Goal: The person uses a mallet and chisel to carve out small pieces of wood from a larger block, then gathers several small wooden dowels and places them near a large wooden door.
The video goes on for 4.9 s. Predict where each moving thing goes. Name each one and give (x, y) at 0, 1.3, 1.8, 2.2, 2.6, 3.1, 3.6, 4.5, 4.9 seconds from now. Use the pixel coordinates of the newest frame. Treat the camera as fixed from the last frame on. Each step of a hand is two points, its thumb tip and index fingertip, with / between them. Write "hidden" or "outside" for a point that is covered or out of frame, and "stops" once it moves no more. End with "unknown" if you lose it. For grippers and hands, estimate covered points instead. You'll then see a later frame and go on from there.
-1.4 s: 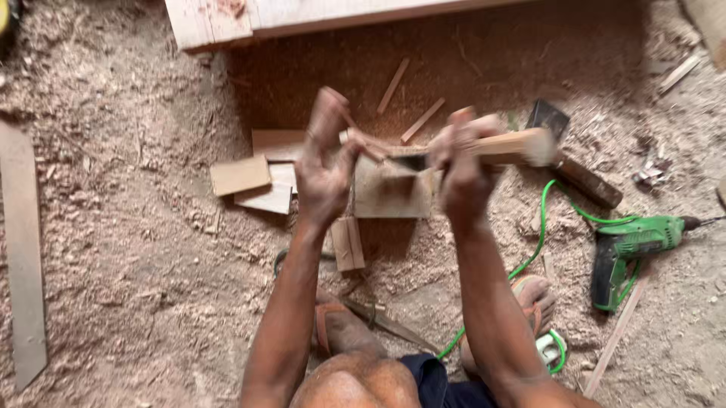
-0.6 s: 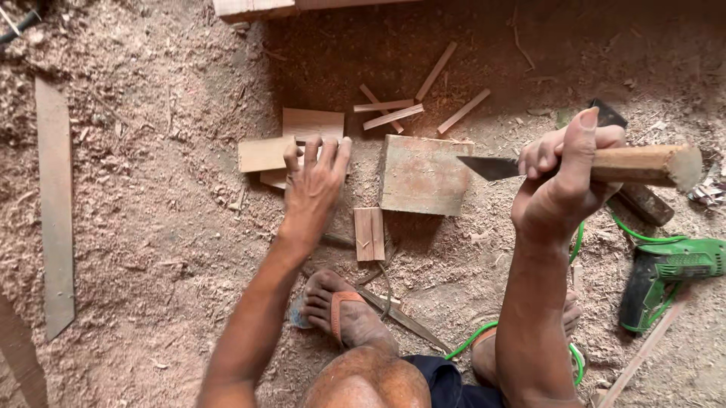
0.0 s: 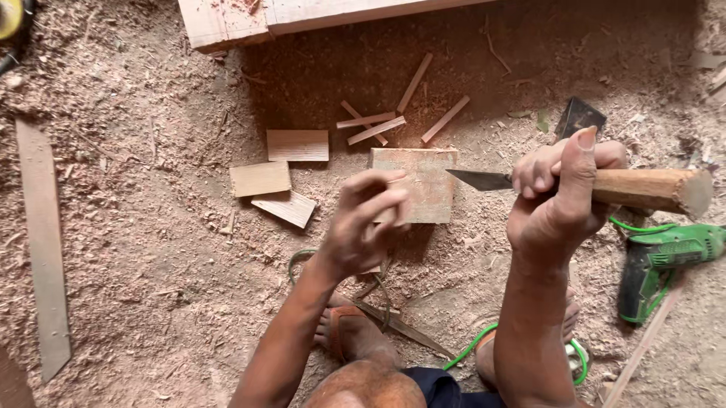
wooden-handled chisel knife: (590, 186) (526, 231) (479, 187) (554, 203) (566, 216) (524, 220) (545, 186) (562, 213) (522, 235)
small wood piece / tapered peg: (391, 198) (421, 209) (420, 198) (414, 197) (414, 193) (417, 205) (385, 193) (418, 207) (418, 216)
left hand: (410, 211)/(407, 190) (439, 220)/(452, 184) (415, 205)/(415, 168) (415, 199)/(423, 177) (416, 195)/(409, 161) (435, 207)/(450, 186) (393, 189)/(391, 161) (427, 200)/(435, 174) (440, 203)/(445, 174)
right hand: (586, 141)/(571, 180) (494, 233)/(496, 233) (456, 171)/(451, 166) (520, 160)/(529, 189) (538, 172)/(542, 194) (476, 177)/(486, 192) (523, 145)/(521, 171) (526, 164)/(536, 193) (521, 198)/(525, 223)

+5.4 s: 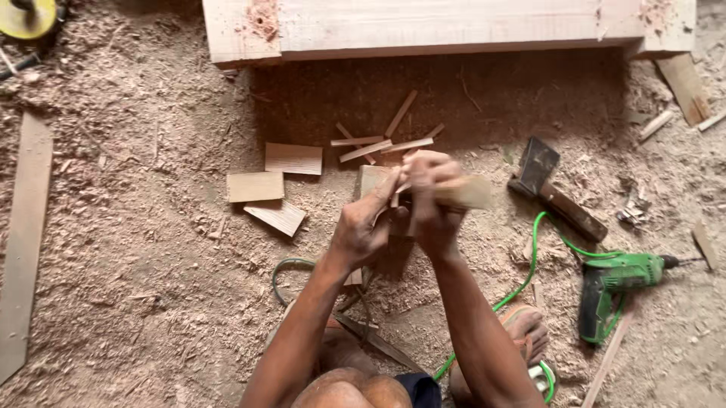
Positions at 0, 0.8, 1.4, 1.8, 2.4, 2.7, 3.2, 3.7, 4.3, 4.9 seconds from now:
wooden-handled chisel knife: (448, 194) (521, 224) (497, 257) (457, 204) (524, 244) (466, 286) (460, 285) (420, 229) (455, 284) (447, 219)
small wood piece / tapered peg: (395, 195) (395, 207) (403, 217) (401, 201) (383, 217) (385, 217) (381, 225) (377, 217) (380, 221) (376, 229)
left hand: (388, 202)/(396, 167) (400, 213)/(405, 187) (411, 216)/(417, 200) (404, 211)/(404, 192) (389, 231)/(384, 223) (387, 248)/(386, 239) (381, 246)/(383, 231) (383, 242)/(380, 237) (389, 246)/(387, 238) (395, 247)/(383, 238)
right hand: (419, 163)/(420, 178) (505, 192)/(504, 205) (450, 211)/(465, 218) (429, 192)/(432, 203) (498, 219)/(503, 229) (452, 287)/(453, 287) (441, 270)/(443, 274) (438, 200)/(442, 205) (446, 273)/(449, 287) (430, 196)/(435, 209)

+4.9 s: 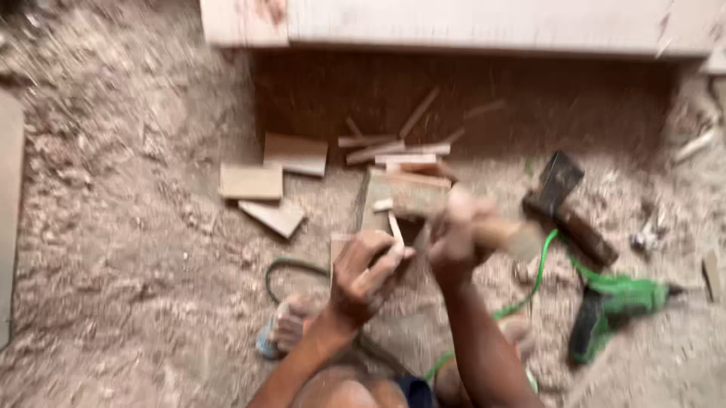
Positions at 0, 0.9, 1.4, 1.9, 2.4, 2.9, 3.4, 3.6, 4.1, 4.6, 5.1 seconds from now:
wooden-handled chisel knife: (474, 229) (462, 243) (476, 306) (470, 234) (492, 302) (449, 255) (467, 313) (435, 259) (446, 241) (485, 219) (537, 217)
small wood piece / tapered peg: (396, 231) (389, 219) (386, 210) (389, 215) (388, 224) (390, 212) (386, 210) (386, 216) (189, 122) (204, 124) (204, 124)
thin wooden dowel: (375, 152) (375, 152) (375, 152) (375, 152) (375, 152) (375, 152) (375, 152) (375, 152) (375, 152) (386, 161) (394, 193)
left hand: (414, 253)/(403, 243) (403, 245)/(400, 239) (402, 250)/(401, 245) (405, 248)/(403, 239) (394, 258)/(395, 247) (397, 248)/(395, 238) (400, 248)/(393, 245) (399, 238)/(389, 227) (254, 142)/(260, 146) (350, 162)/(357, 157) (376, 200)/(359, 163)
right hand: (458, 201)/(462, 216) (441, 204)/(439, 217) (446, 295)/(441, 304) (449, 244)/(447, 255) (475, 295)/(476, 309) (432, 263)/(435, 261) (446, 302)/(449, 312) (415, 228)/(417, 247) (424, 214)/(424, 230) (475, 201)/(475, 212) (552, 180)/(536, 201)

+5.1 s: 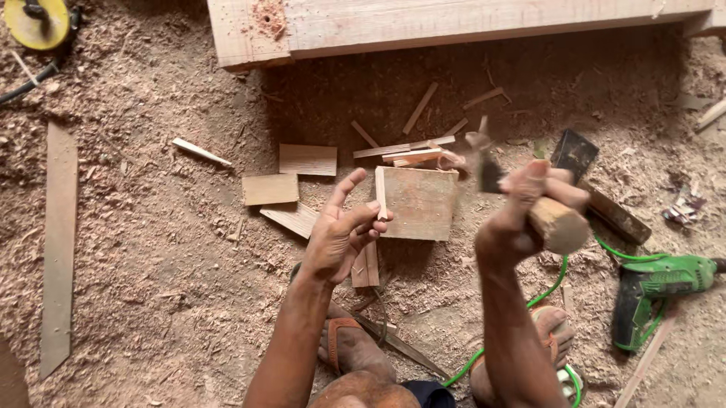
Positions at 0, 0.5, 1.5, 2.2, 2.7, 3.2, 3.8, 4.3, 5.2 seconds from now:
wooden-handled chisel knife: (531, 206) (536, 223) (477, 315) (473, 306) (488, 306) (466, 240) (452, 273) (455, 256) (446, 287)
thin wooden dowel: (381, 195) (392, 201) (392, 225) (400, 223) (399, 227) (397, 237) (399, 242) (395, 231) (380, 243)
left hand: (374, 205)/(358, 172) (391, 224)/(379, 204) (398, 268)/(402, 264) (403, 270)/(405, 260) (408, 267)/(412, 254) (407, 263)/(397, 262) (408, 265)/(403, 255) (406, 256)/(404, 248) (383, 261)/(390, 247)
right hand: (541, 168)/(529, 191) (531, 192)/(534, 212) (462, 306)/(459, 334) (450, 297)/(456, 306) (456, 298)/(459, 290) (449, 217)/(455, 226) (448, 240)/(444, 248) (435, 223)/(439, 247) (420, 254)/(420, 267)

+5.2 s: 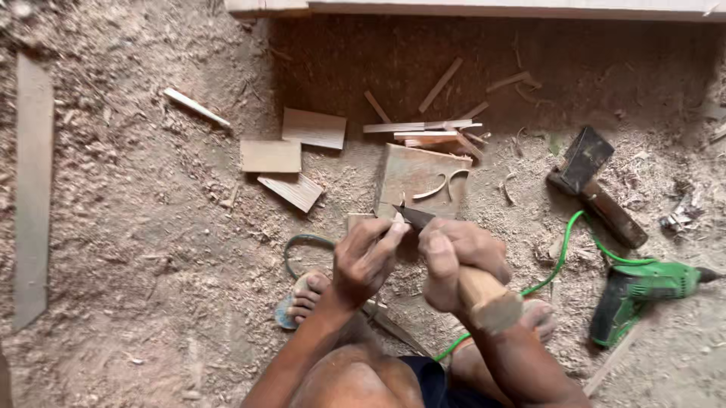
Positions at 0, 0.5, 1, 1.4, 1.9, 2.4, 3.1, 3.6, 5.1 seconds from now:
wooden-handled chisel knife: (463, 272) (437, 248) (443, 261) (468, 229) (462, 227) (473, 235) (568, 222) (509, 316) (491, 285)
thin wooden dowel: (399, 221) (395, 219) (402, 221) (380, 205) (218, 117) stops
thin wooden dowel: (392, 127) (392, 127) (392, 127) (392, 127) (392, 127) (398, 118) (406, 197) (412, 209) (409, 201)
left hand: (391, 240)/(400, 226) (403, 241)/(402, 230) (417, 243)/(410, 238) (383, 205)/(383, 200) (352, 152)/(354, 151) (373, 118)/(378, 116) (403, 200)/(395, 189) (404, 257)/(411, 242) (411, 240)/(413, 234)
right hand: (438, 236)/(437, 249) (467, 208)/(470, 220) (431, 236)/(433, 251) (453, 197)/(457, 209) (442, 203)/(447, 212) (452, 204)/(453, 220) (572, 181)/(573, 207) (488, 315)/(498, 323) (491, 247)/(492, 262)

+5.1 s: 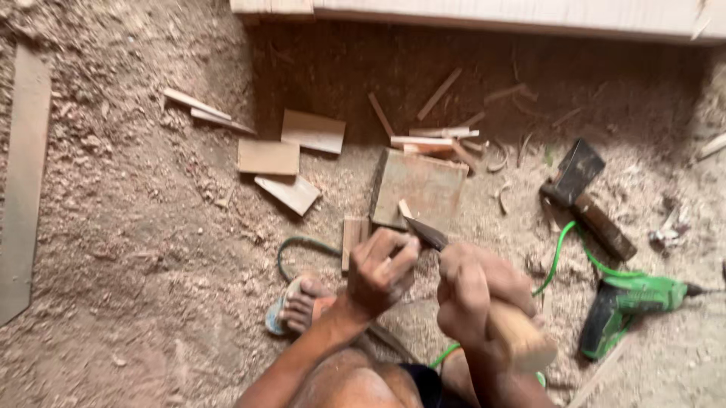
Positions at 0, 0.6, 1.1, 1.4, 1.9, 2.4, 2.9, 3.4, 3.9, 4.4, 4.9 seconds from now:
wooden-handled chisel knife: (488, 300) (492, 263) (495, 229) (504, 326) (482, 265) (472, 218) (462, 277) (461, 297) (458, 306) (438, 273) (437, 262)
thin wooden dowel: (407, 216) (403, 241) (399, 229) (400, 218) (404, 228) (398, 221) (405, 225) (397, 220) (393, 230) stops
left hand: (407, 254)/(409, 248) (416, 252)/(413, 246) (406, 249)/(402, 243) (410, 247)/(405, 241) (412, 244)/(411, 234) (408, 249)/(401, 242) (410, 250)/(401, 248) (409, 246)/(404, 241) (405, 242)/(400, 235) (407, 253)/(398, 250) (400, 234)/(394, 228)
right hand: (487, 263)/(488, 277) (459, 240)/(458, 266) (471, 203)/(468, 225) (483, 204)/(482, 231) (475, 246)/(476, 271) (466, 203)/(467, 223) (461, 294)/(466, 311) (441, 260)/(446, 272) (428, 262)/(431, 276) (413, 238)/(414, 252) (414, 230)/(415, 245)

